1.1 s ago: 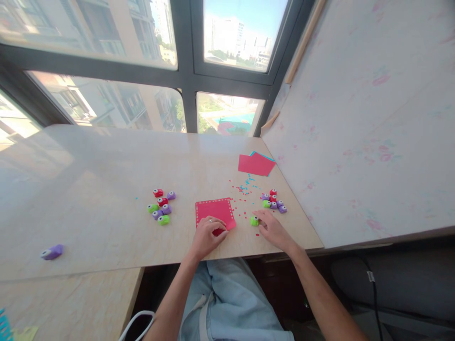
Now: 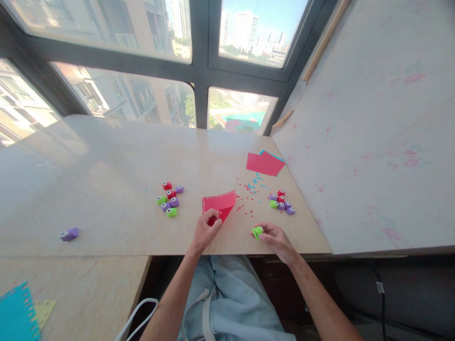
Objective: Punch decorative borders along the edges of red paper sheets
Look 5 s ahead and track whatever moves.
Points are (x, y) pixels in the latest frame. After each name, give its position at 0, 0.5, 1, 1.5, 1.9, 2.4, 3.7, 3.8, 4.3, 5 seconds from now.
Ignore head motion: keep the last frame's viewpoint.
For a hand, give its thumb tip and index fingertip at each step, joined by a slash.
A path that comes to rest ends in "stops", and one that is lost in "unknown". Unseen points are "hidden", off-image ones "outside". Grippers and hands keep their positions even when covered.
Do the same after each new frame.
green craft punch: (257, 231) (232, 198) (240, 178) (247, 213) (247, 220) stops
left hand: (219, 221)/(217, 223) (214, 218)/(211, 221) (214, 219)/(211, 223) (231, 232)/(233, 232) (232, 230)/(234, 231) (231, 233)/(233, 234) stops
right hand: (260, 236)/(256, 228) (228, 203)/(226, 197) (239, 181)/(238, 177) (248, 216)/(244, 210) (249, 223)/(245, 217) stops

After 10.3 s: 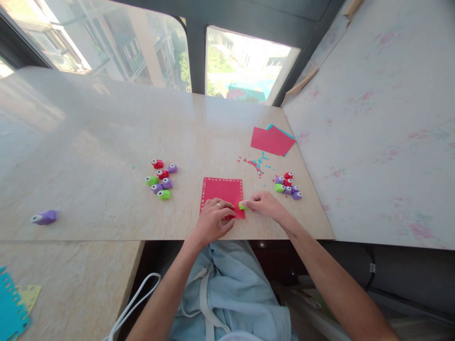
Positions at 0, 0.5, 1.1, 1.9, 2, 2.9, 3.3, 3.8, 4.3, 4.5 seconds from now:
red paper sheet with punched border: (223, 196) (222, 196) (222, 196) (221, 198) (221, 198) (220, 199) (219, 199) (209, 197) (218, 202) (218, 201)
green craft punch: (242, 205) (242, 205) (242, 206) (244, 208) (246, 207) (258, 202) (256, 199) (210, 188) (182, 180) (173, 178)
right hand: (241, 203)/(255, 210) (242, 203)/(253, 214) (242, 204)/(253, 213) (243, 213)/(243, 204) (246, 211)/(246, 203) (257, 206)/(259, 200) (255, 202)/(258, 198) (211, 191)/(211, 187) (181, 184)/(181, 181) (181, 183)/(174, 181)

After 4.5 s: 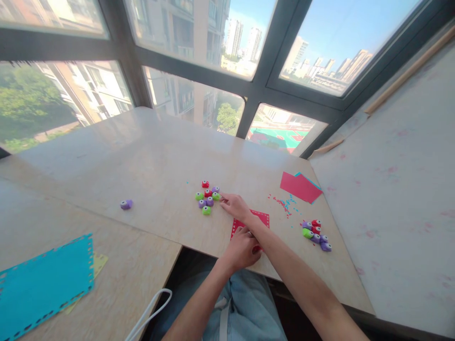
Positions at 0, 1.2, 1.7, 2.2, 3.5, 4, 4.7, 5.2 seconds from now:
right hand: (221, 204)/(217, 200) (313, 242)/(315, 233) (309, 241)/(308, 231) (322, 245)/(323, 236) (309, 243)/(313, 243) (310, 243)/(312, 241) (340, 254)/(344, 249) (326, 246)/(329, 241)

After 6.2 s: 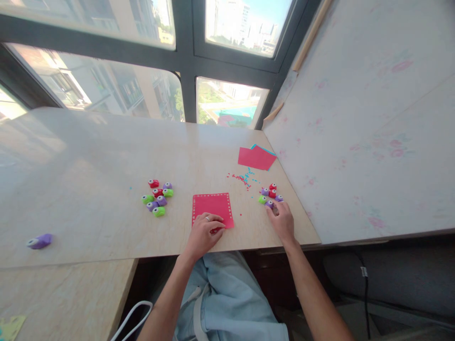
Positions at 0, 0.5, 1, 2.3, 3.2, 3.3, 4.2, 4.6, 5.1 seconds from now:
purple craft punch: (270, 204) (256, 218) (239, 217) (237, 216) stops
right hand: (268, 206)/(269, 201) (255, 221)/(256, 217) (238, 218)/(238, 215) stops

